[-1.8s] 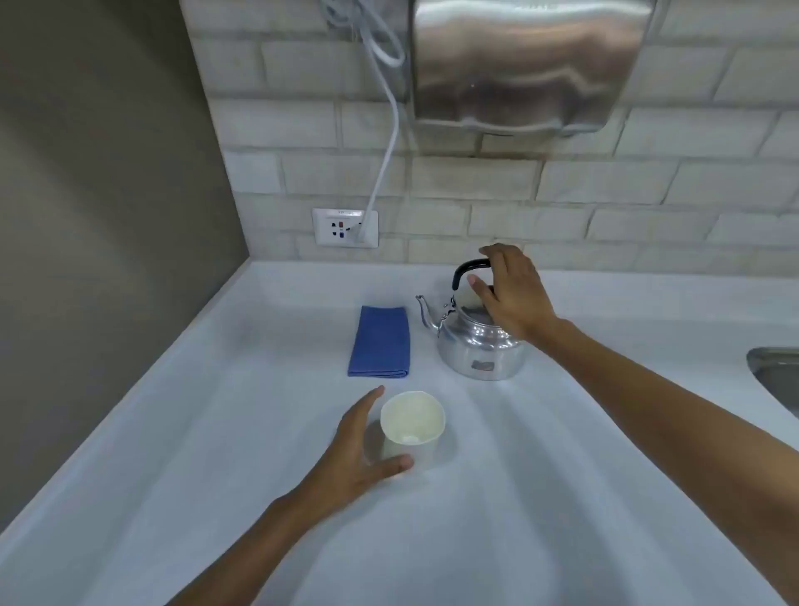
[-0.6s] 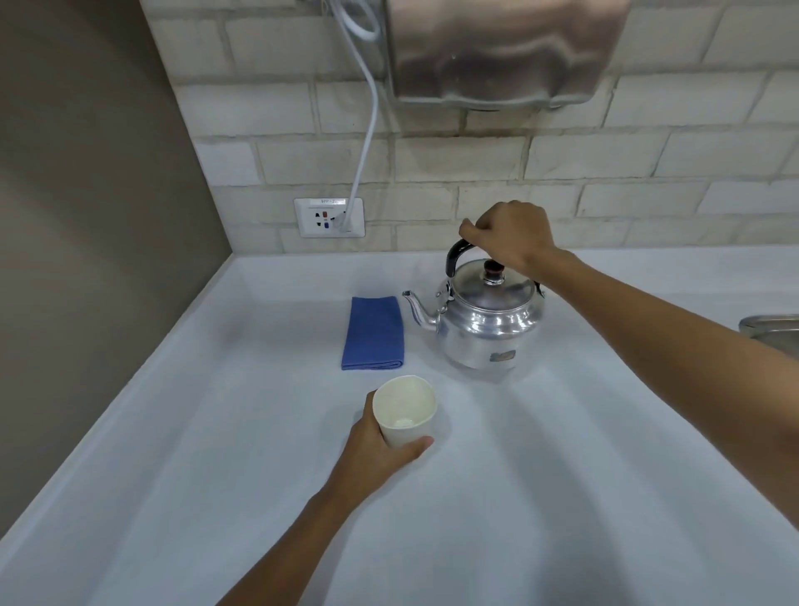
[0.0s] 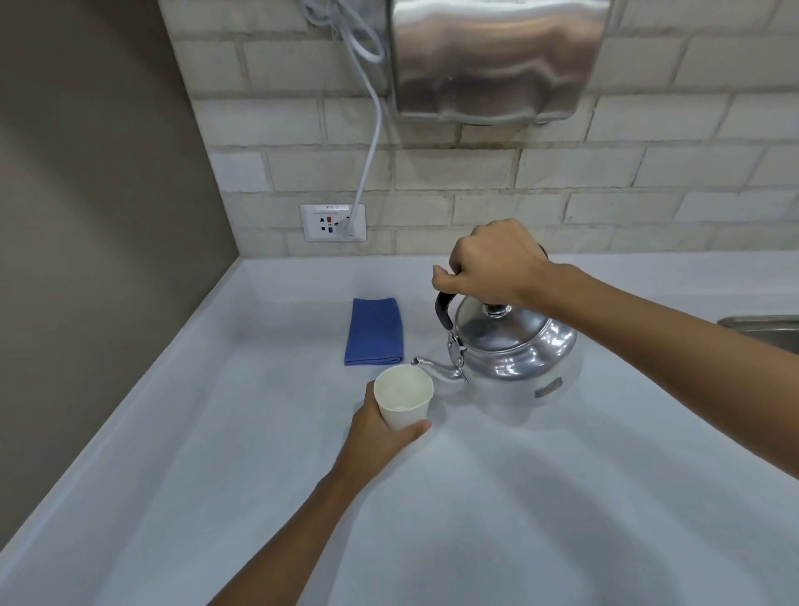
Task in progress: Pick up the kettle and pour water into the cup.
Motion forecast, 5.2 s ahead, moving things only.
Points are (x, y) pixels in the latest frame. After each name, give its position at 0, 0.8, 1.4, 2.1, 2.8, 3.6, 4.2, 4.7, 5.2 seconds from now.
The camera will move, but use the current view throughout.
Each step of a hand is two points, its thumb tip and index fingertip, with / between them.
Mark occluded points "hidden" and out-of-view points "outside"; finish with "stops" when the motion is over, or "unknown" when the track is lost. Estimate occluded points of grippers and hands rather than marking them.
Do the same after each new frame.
silver kettle with black handle: (512, 346) (520, 334) (527, 335) (532, 333) (535, 336) (540, 335) (542, 336) (542, 337) (525, 359)
right hand: (439, 265)/(486, 270) (427, 266)/(475, 263) (428, 267)/(476, 262) (426, 264)/(477, 262) (427, 265)/(476, 261) (429, 264)/(477, 262) (429, 263)/(476, 260) (429, 262)/(477, 260) (459, 263)/(502, 276)

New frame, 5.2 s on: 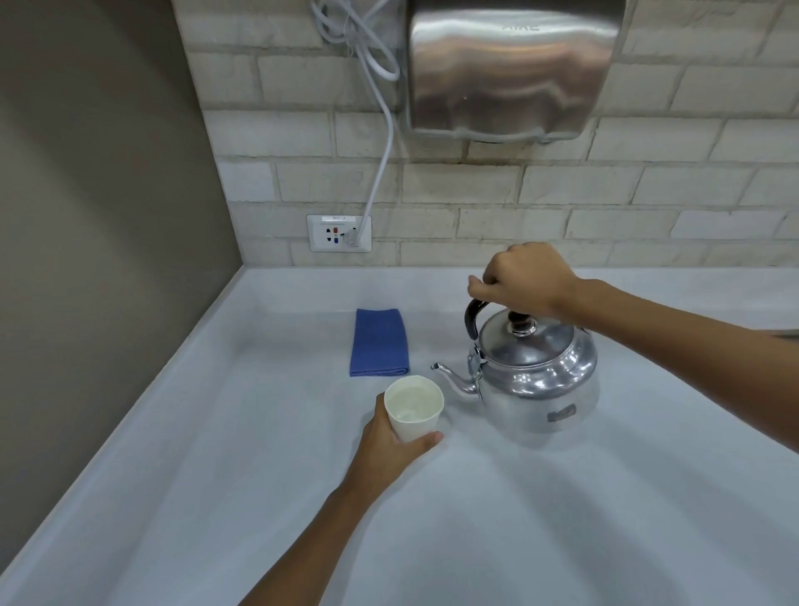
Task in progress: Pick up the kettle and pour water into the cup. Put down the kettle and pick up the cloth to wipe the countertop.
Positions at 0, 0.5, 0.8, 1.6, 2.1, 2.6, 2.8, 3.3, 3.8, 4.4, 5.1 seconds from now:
silver kettle with black handle: (534, 371) (501, 342) (490, 335) stops
folded blue cloth: (380, 342) (380, 342) (380, 342) (380, 342) (381, 339) (374, 379) (338, 377) (300, 439) (288, 490) (328, 537) (428, 548)
left hand: (443, 435)/(404, 389) (446, 434)/(407, 391) (445, 435)/(405, 391) (371, 460)/(352, 386) (404, 341)/(392, 321) (392, 404)/(404, 362) (360, 377)/(364, 352) (333, 430)/(318, 401) (324, 479)/(310, 442) (371, 528)/(351, 477) (348, 459)/(332, 426)
right hand: (471, 275)/(515, 289) (490, 254)/(516, 273) (480, 251)/(503, 270) (487, 358)/(488, 348) (469, 425)/(479, 389) (470, 424)/(480, 389) (470, 424)/(478, 390) (470, 424)/(478, 392) (471, 426)/(479, 393) (470, 427)/(478, 393) (417, 513)/(412, 476)

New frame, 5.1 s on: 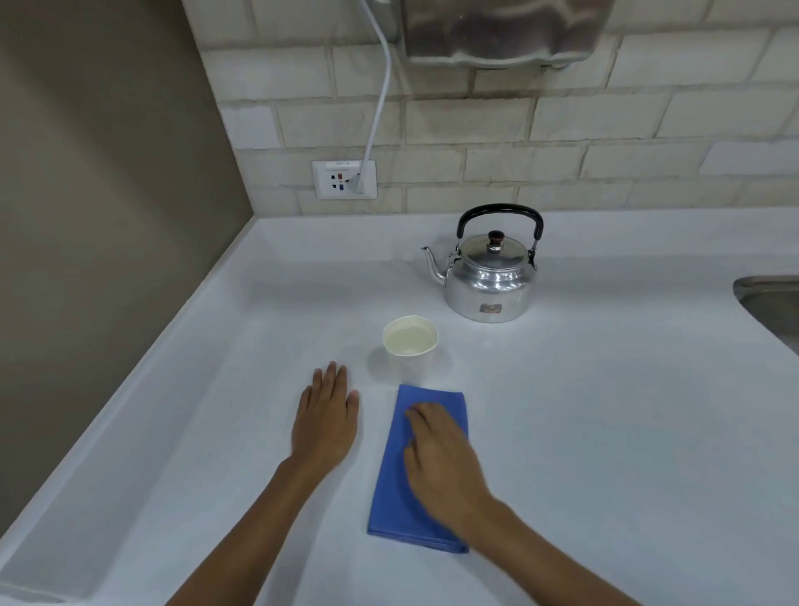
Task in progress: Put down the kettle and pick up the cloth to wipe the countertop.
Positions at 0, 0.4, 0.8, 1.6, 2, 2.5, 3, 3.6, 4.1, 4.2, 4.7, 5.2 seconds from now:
folded blue cloth: (421, 465) (481, 440) (514, 433) (471, 369) (538, 374) (536, 412) (447, 466) (421, 470) (340, 427) (330, 435) (362, 337) (371, 290)
left hand: (351, 390)/(338, 361) (352, 392)/(337, 361) (353, 392)/(336, 361) (358, 394)/(341, 364) (356, 397)/(338, 363) (355, 393)/(338, 362) (362, 397)/(338, 367) (458, 452)/(432, 408) (365, 406)/(354, 367) (354, 418)/(352, 378) (377, 326)/(379, 301) (385, 281)/(382, 263)
right hand: (410, 435)/(408, 404) (455, 424)/(475, 389) (485, 427)/(498, 380) (450, 366)/(440, 334) (521, 361)/(524, 334) (516, 400)/(520, 367) (455, 401)/(470, 362) (494, 371)/(503, 342) stops

